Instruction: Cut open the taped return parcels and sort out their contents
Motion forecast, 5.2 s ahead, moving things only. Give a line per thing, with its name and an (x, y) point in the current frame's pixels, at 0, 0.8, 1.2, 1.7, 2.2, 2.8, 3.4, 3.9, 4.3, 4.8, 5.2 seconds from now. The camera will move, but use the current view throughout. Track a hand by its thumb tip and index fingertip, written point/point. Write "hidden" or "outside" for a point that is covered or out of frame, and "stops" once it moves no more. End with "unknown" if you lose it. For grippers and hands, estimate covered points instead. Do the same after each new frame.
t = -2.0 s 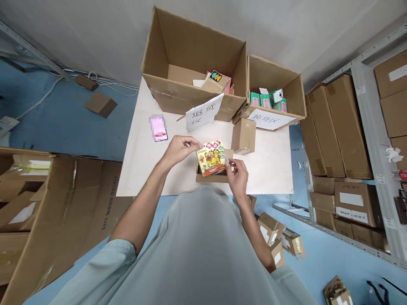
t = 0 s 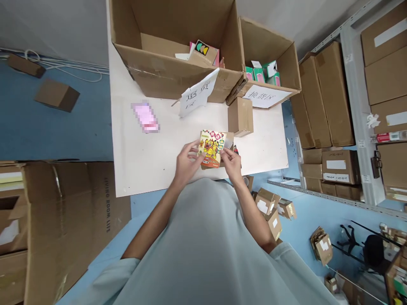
colorful yellow and blue product box: (212, 149) (212, 147) (214, 145) (223, 149) (223, 147) (211, 130) (193, 47) stops
open cardboard carton with white wrapping: (224, 148) (224, 148) (224, 148) (224, 148) (224, 148) (224, 148) (224, 148) (213, 150) (223, 158) (256, 184) (281, 218)
left hand: (206, 153)/(202, 143) (231, 145)/(229, 145) (248, 140)/(239, 141) (260, 138)/(250, 139) (266, 127)/(253, 137) (251, 123)/(236, 115) (204, 146)/(194, 142) (203, 151)/(195, 147) (213, 154)/(207, 148) (256, 177)/(253, 168) (288, 213)/(287, 204)
right hand: (219, 149)/(215, 149) (249, 144)/(245, 141) (259, 139)/(256, 136) (275, 136)/(265, 137) (275, 132)/(265, 139) (256, 123)/(249, 117) (239, 147)/(234, 146) (226, 151)/(225, 149) (238, 166)/(236, 161) (268, 201)/(264, 194) (293, 239)/(285, 231)

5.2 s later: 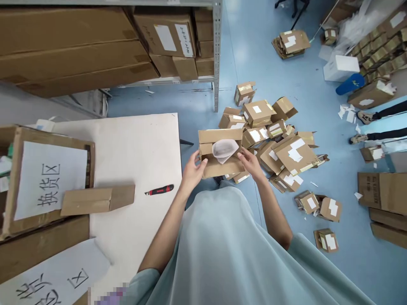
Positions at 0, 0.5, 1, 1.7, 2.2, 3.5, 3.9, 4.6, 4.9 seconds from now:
open cardboard carton with white wrapping: (221, 152) (241, 143) hidden hidden hidden hidden hidden hidden hidden
taped brown cardboard parcel: (98, 200) (98, 200) (98, 200) (101, 197) (134, 229) (149, 229) stops
left hand: (207, 159)/(202, 149) (215, 153)/(211, 145) (175, 185)/(173, 183) (128, 267)/(130, 258) (141, 258)/(132, 261) (153, 248)/(156, 248) (158, 248)/(159, 246) (156, 250)/(151, 251) (157, 249)/(151, 248)
right hand: (237, 153)/(237, 147) (255, 146)/(254, 149) (192, 154)/(194, 153) (112, 210)/(105, 192) (151, 220)/(126, 221) (149, 210)/(152, 211) (148, 214)/(149, 212) (140, 224)/(137, 209) (149, 223)/(142, 213)

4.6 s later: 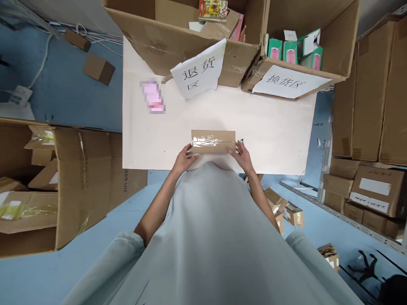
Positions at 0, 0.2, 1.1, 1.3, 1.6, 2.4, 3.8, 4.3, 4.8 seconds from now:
taped brown cardboard parcel: (213, 141) (213, 141) (219, 141) (224, 141) (227, 142) (207, 140) (222, 153) (217, 155) (207, 154)
left hand: (200, 156)/(193, 143) (198, 155)/(195, 143) (207, 155)/(206, 142) (217, 160)/(217, 147) (220, 162)/(223, 146) (181, 143)/(181, 145) (198, 156)/(195, 150) (199, 157)/(194, 147) (199, 158)/(200, 150)

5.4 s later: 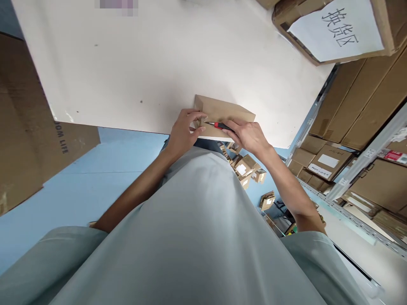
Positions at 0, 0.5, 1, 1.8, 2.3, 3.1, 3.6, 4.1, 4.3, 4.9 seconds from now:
red and black utility knife: (221, 126) (212, 123) (202, 117) (255, 133) (307, 131) (324, 135) (326, 135) (319, 135) (315, 135) (309, 136)
left hand: (202, 129)/(206, 116) (202, 128)/(206, 115) (203, 125)/(206, 113) (205, 122)/(204, 110) (209, 122)/(204, 110) (207, 121)/(201, 108) (213, 121)/(201, 108) (208, 122)/(201, 108) (203, 122)/(196, 108) (193, 120)/(191, 106)
right hand: (224, 129)/(221, 122) (220, 127)/(220, 123) (222, 131)/(215, 116) (224, 128)/(216, 116) (240, 129)/(234, 120) (269, 130)/(264, 128) (252, 126)/(246, 120) (261, 126)/(255, 124) (253, 126)/(245, 125) (250, 127)/(241, 123)

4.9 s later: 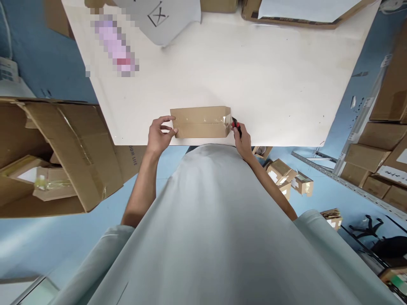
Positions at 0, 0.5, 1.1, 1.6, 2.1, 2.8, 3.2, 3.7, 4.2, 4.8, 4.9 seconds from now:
taped brown cardboard parcel: (200, 122) (197, 117) (206, 114) (205, 115) (205, 115) (206, 114) (206, 113) (206, 111) (203, 111) stops
red and black utility knife: (237, 126) (228, 118) (214, 130) (193, 129) (187, 129) (188, 126) (204, 143) (239, 124) (230, 119) (225, 111) (228, 120)
left hand: (176, 131)/(173, 119) (178, 129)/(176, 119) (187, 107)/(186, 101) (187, 107)/(187, 102) (188, 107)/(188, 103) (188, 108)/(188, 102) (186, 106)/(185, 101) (228, 112)/(227, 105) (226, 113)/(224, 107) (228, 116)/(226, 106) (227, 114)/(226, 104)
right hand: (235, 127)/(231, 125) (225, 119)/(222, 117) (209, 134)/(211, 126) (190, 135)/(195, 125) (188, 138)/(194, 135) (188, 132)/(193, 127) (204, 147)/(206, 145) (238, 129)/(237, 120) (230, 124)/(229, 112) (225, 121)/(229, 114) (230, 131)/(231, 123)

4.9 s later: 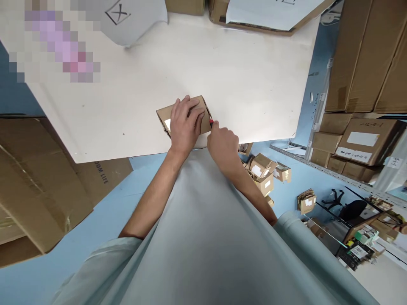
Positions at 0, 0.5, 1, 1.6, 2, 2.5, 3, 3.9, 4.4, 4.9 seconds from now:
taped brown cardboard parcel: (184, 117) (172, 126) (164, 133) (192, 125) (190, 124) (189, 123) (191, 123) (193, 123) (180, 127) (194, 120)
red and black utility knife: (212, 122) (219, 128) (206, 129) (203, 128) (182, 130) (180, 129) (186, 127) (230, 121) (216, 125) (216, 120)
left hand: (210, 116)/(207, 107) (175, 133)/(169, 116) (150, 144)/(124, 125) (177, 135)/(173, 120) (178, 134)/(173, 121) (178, 132)/(173, 120) (177, 132)/(172, 119) (177, 130)/(169, 119) (153, 134)/(144, 124) (178, 130)/(179, 122)
right hand: (215, 132)/(215, 125) (215, 125)/(214, 124) (203, 121)/(203, 123) (203, 130)/(202, 123) (182, 133)/(184, 128) (185, 132)/(182, 125) (189, 133)/(189, 125) (229, 122)/(225, 120) (215, 122)/(211, 123) (214, 121)/(211, 115)

